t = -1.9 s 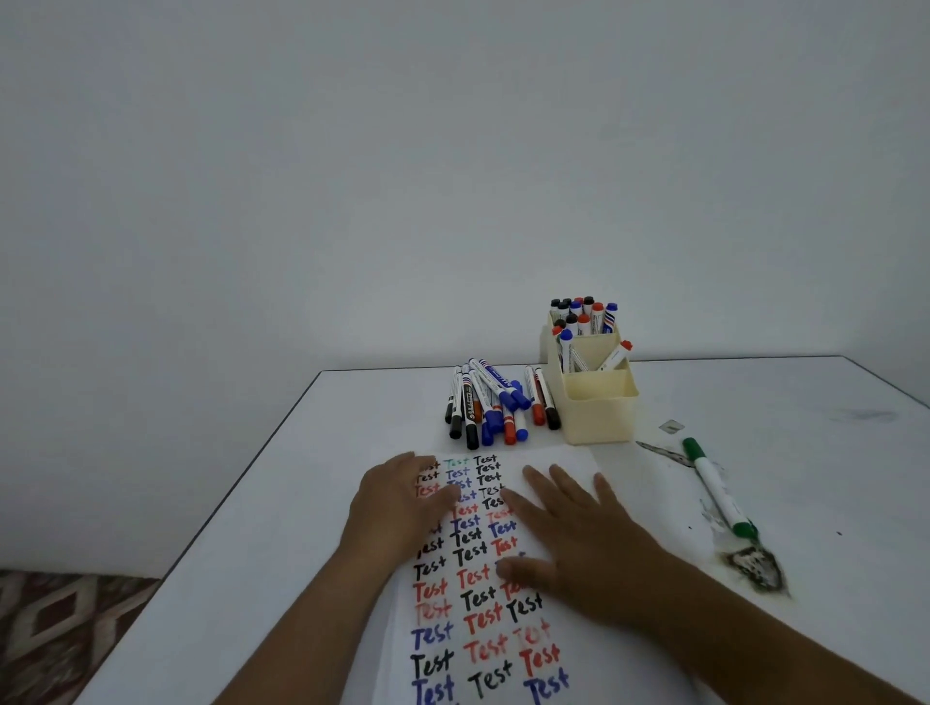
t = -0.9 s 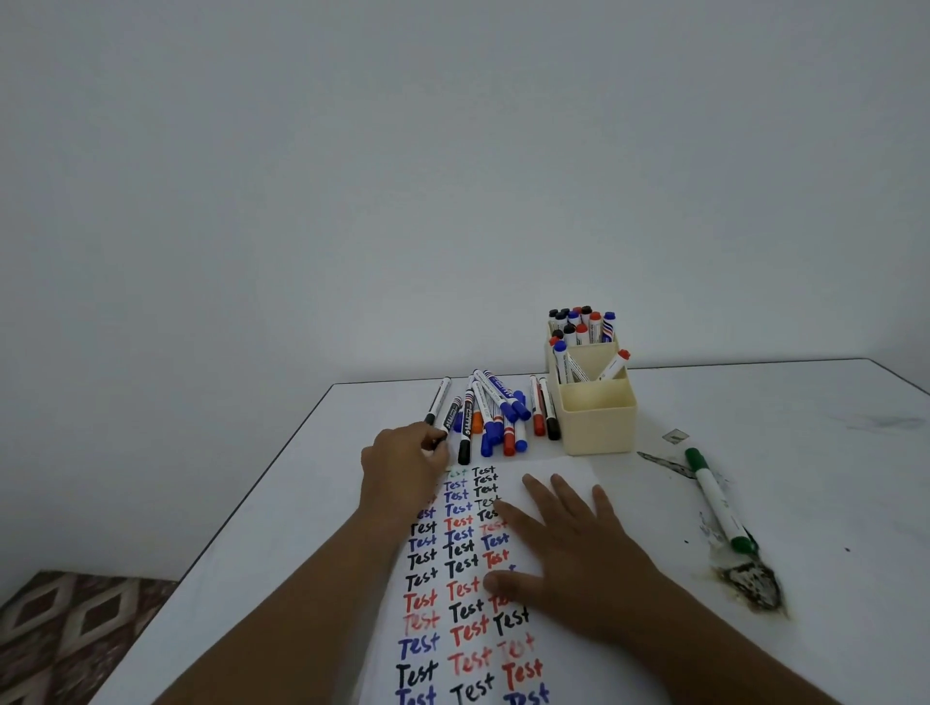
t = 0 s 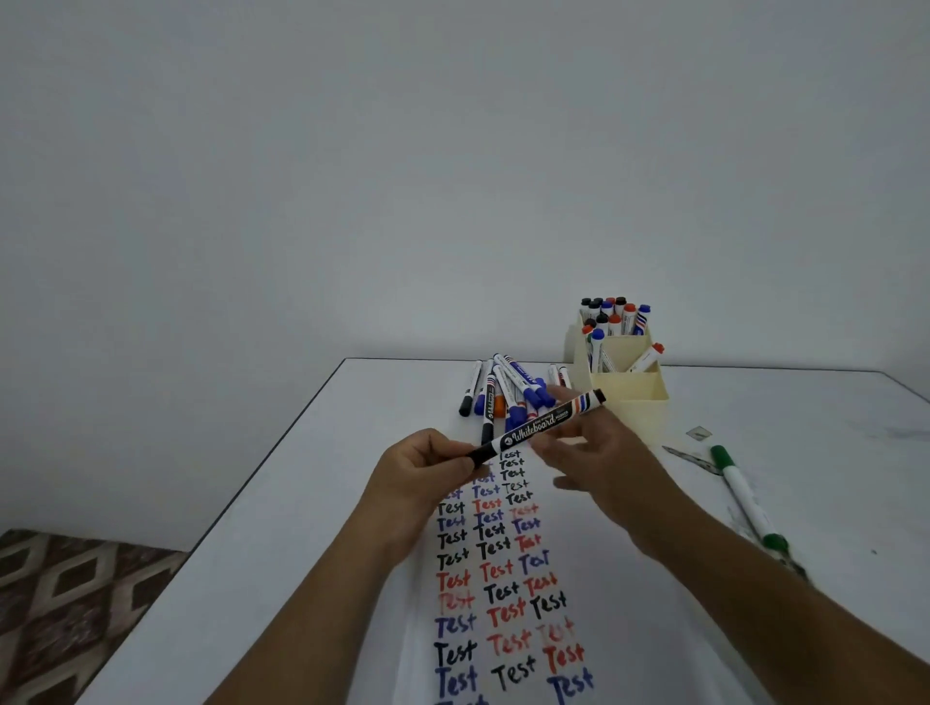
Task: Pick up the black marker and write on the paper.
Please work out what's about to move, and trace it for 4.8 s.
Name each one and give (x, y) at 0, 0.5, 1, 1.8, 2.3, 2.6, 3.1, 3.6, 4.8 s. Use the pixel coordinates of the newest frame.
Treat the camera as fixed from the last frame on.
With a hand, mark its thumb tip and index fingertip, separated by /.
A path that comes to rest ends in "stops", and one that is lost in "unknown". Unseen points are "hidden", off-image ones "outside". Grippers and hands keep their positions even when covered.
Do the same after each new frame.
black whiteboard marker: (538, 426) (532, 432) (571, 395) (543, 444) (536, 448) (529, 448) (544, 471) (652, 488) (595, 421)
black marker cap: (482, 454) (472, 457) (460, 461) (484, 459) (479, 464) (474, 458) (488, 477) (764, 478) (635, 397)
left hand: (468, 467)/(469, 458) (500, 457)/(506, 457) (497, 461)/(480, 416) (494, 465)/(493, 435) (487, 463)/(495, 441) (484, 458)/(490, 441) (508, 481)/(514, 444) (494, 491)/(458, 444) (507, 515)/(484, 453)
right hand: (523, 437)/(535, 419) (517, 439)/(516, 434) (553, 396)/(550, 398) (562, 458)/(551, 429) (575, 460)/(548, 435) (555, 463)/(537, 442) (566, 491)/(555, 469) (609, 469)/(600, 483) (542, 440)/(552, 441)

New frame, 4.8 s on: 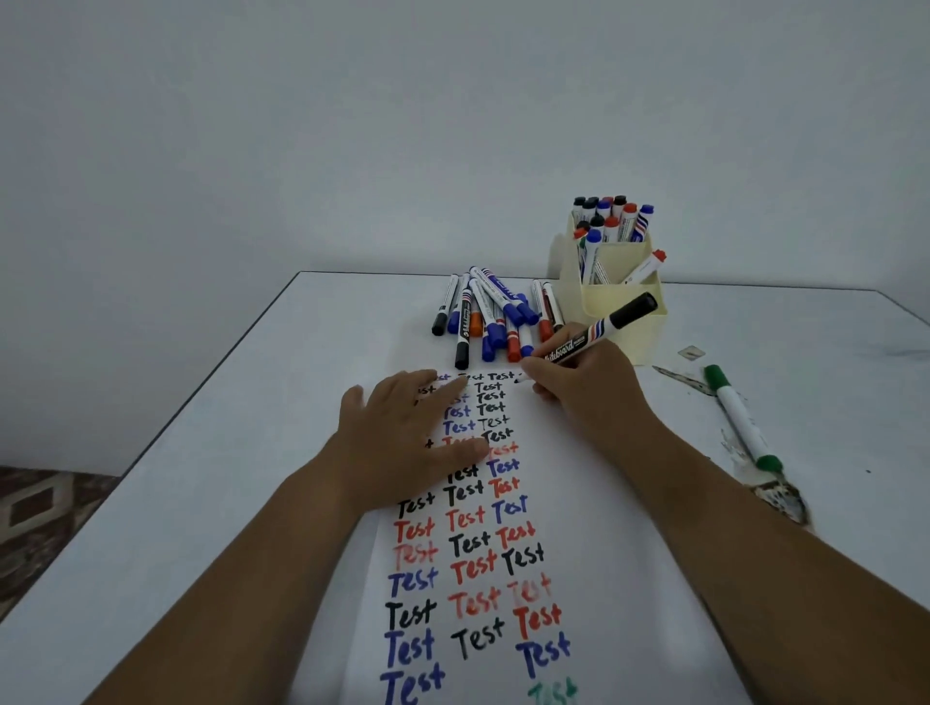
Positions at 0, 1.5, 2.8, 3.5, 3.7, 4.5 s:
black whiteboard marker: (584, 339) (581, 340) (601, 331) (508, 387) (522, 408) (533, 421)
black marker cap: (634, 310) (625, 304) (655, 296) (449, 329) (444, 341) (423, 394)
left hand: (484, 441)/(458, 374) (487, 448)/(466, 379) (486, 446)/(464, 379) (458, 378)/(453, 292) (463, 387)/(482, 347) (481, 410)/(473, 353)
right hand: (526, 359)/(536, 360) (533, 362)/(541, 361) (541, 348)/(565, 324) (509, 403)/(475, 375) (526, 417)/(478, 412) (541, 420)/(491, 407)

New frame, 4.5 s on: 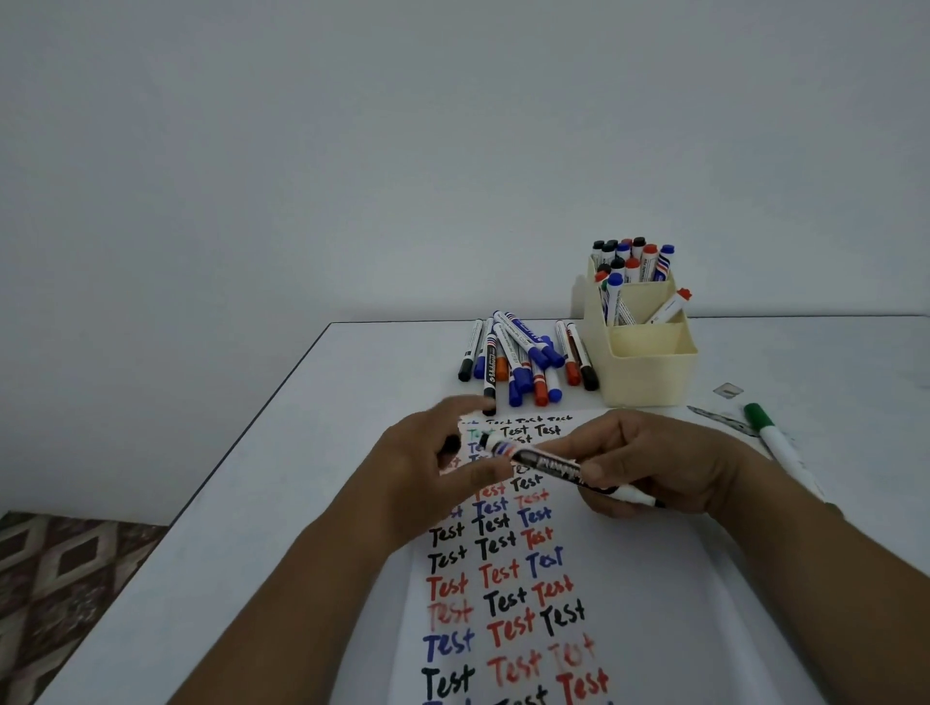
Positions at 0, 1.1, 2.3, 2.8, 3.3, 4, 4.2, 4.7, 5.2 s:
black whiteboard marker: (564, 471) (554, 400) (618, 328) (672, 264) (663, 276) (651, 292) stops
black whiteboard marker: (491, 372) (491, 372) (491, 372) (491, 372) (491, 372) (482, 378) (486, 359) (509, 390) (554, 379)
black marker cap: (450, 445) (478, 437) (562, 376) (648, 306) hidden hidden hidden hidden hidden
black marker cap: (490, 400) (490, 400) (490, 400) (490, 400) (490, 400) (487, 398) (488, 360) (571, 364) (505, 395)
left hand: (509, 460)/(498, 401) (491, 441)/(490, 378) (487, 448)/(453, 410) (489, 450)/(453, 404) (490, 450)/(452, 402) (492, 449)/(434, 393) (488, 441)/(436, 380) (471, 414)/(469, 399) (504, 441)/(455, 359)
right hand: (572, 470)/(519, 456) (540, 411)/(532, 396) (599, 338)/(672, 250) (679, 252)/(686, 199) (573, 318)/(533, 288) (494, 402)/(473, 390) (489, 370)/(483, 352) (565, 374)/(555, 365) (524, 394)/(529, 381)

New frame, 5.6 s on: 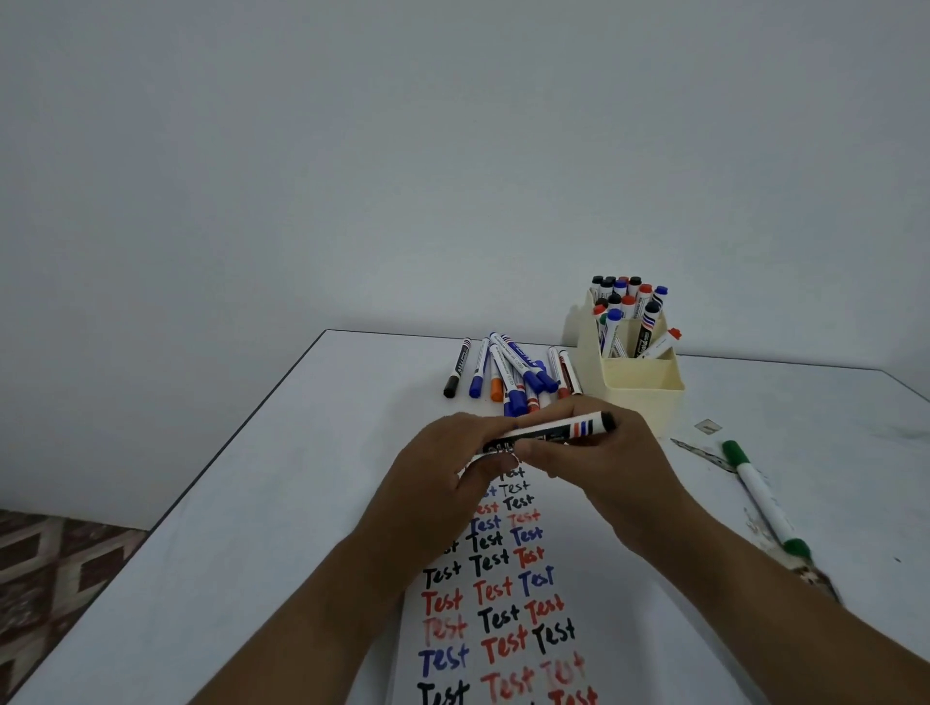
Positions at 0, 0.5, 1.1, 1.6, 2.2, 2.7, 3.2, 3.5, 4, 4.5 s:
black whiteboard marker: (543, 433) (550, 425) (602, 411) (610, 411) (591, 425) (595, 420) (596, 421) (600, 421) stops
left hand: (509, 444)/(508, 420) (520, 446)/(520, 438) (516, 464)/(485, 399) (505, 481)/(471, 431) (508, 488)/(474, 433) (497, 493)/(441, 406) (501, 497)/(460, 426) (501, 496)/(459, 426) (500, 496)/(458, 426) (500, 485)/(458, 425)
right hand: (517, 449)/(521, 423) (518, 429)/(522, 436) (590, 405)/(586, 407) (560, 429)/(567, 422) (552, 438)/(560, 438) (553, 433)/(563, 433) (555, 435)/(566, 435) (560, 436)/(570, 435) stops

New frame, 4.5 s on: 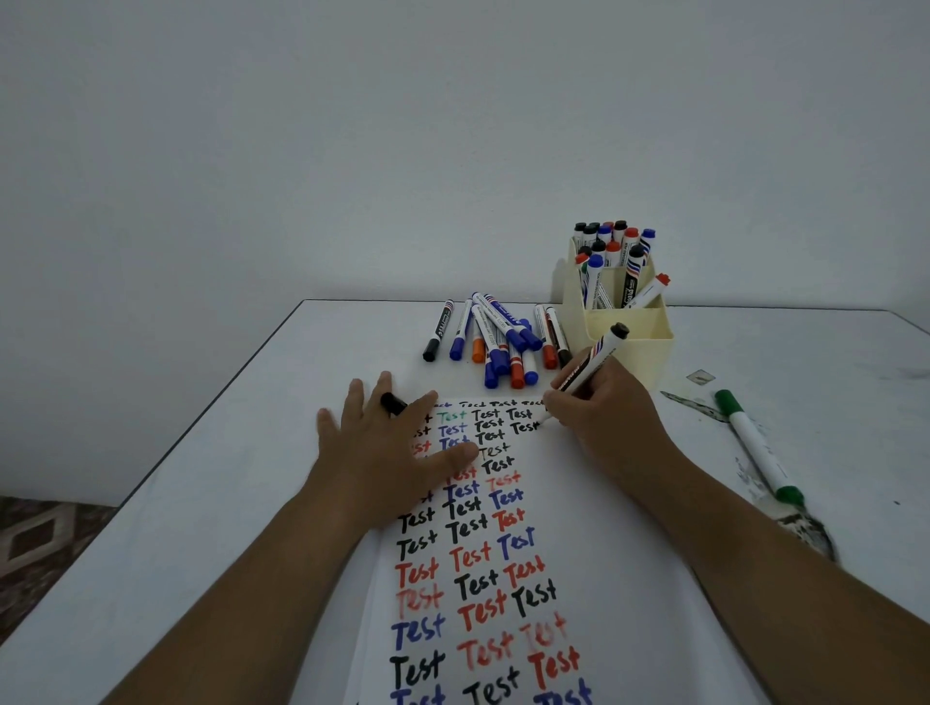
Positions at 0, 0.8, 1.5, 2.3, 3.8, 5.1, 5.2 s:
black whiteboard marker: (586, 372) (593, 365) (591, 367) (592, 369) (527, 405) (664, 210) (638, 238)
black marker cap: (392, 404) (397, 374) (423, 393) (418, 406) (446, 411) (627, 265) (620, 291)
left hand: (474, 447)/(434, 388) (434, 379)/(460, 366) (436, 387)/(448, 340) (462, 392)/(444, 359) (466, 419)/(477, 408) (465, 423)/(443, 388) (461, 422)/(442, 388)
right hand: (545, 392)/(556, 388) (544, 378)/(559, 367) (541, 382)/(558, 368) (565, 383)/(568, 364) (508, 415)/(519, 392) (665, 209)/(701, 131) (634, 230)/(647, 173)

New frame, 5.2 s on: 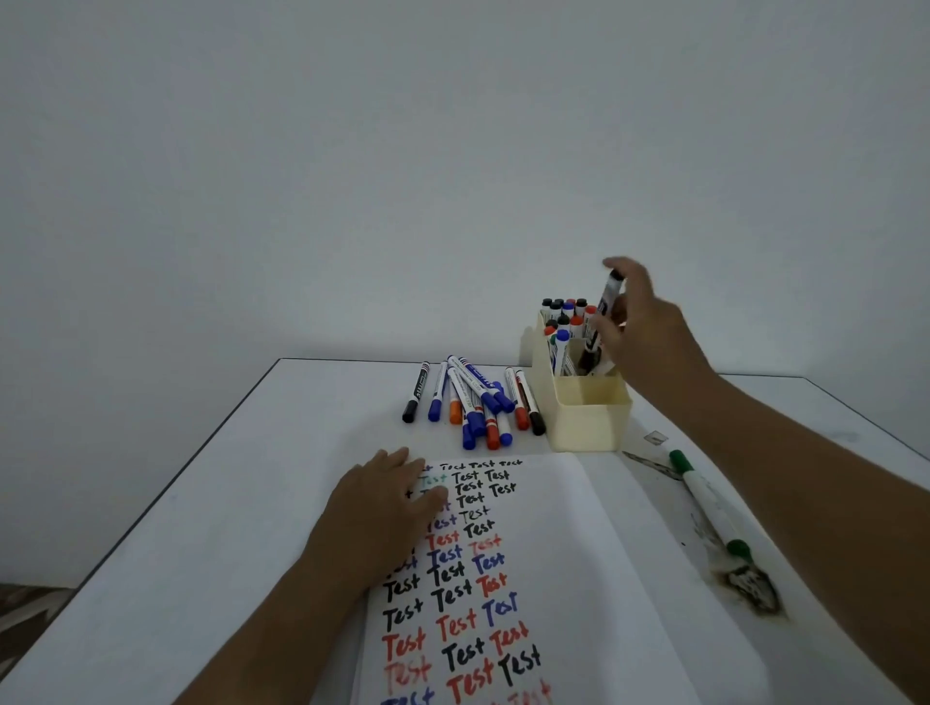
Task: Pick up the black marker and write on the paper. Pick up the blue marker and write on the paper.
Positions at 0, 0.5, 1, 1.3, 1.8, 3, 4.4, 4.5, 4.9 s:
black whiteboard marker: (600, 320) (602, 330) (603, 338) stops
blue whiteboard marker: (474, 384) (474, 384) (474, 384) (463, 376) (467, 378) (490, 429) (575, 432) stops
left hand: (444, 484)/(423, 448) (445, 487)/(421, 447) (445, 487)/(421, 447) (447, 489)/(421, 448) (444, 474)/(413, 421) (466, 470)/(417, 394) (444, 482)/(390, 434) (446, 487)/(398, 452) (493, 511)/(464, 421)
right hand: (595, 311)/(605, 265) (577, 347)/(553, 302) (494, 406)/(449, 407) (486, 417)/(453, 412) (461, 397)/(458, 378) (471, 440)/(482, 424) (559, 429)/(555, 425) (558, 428)/(553, 425) (550, 427)/(543, 431)

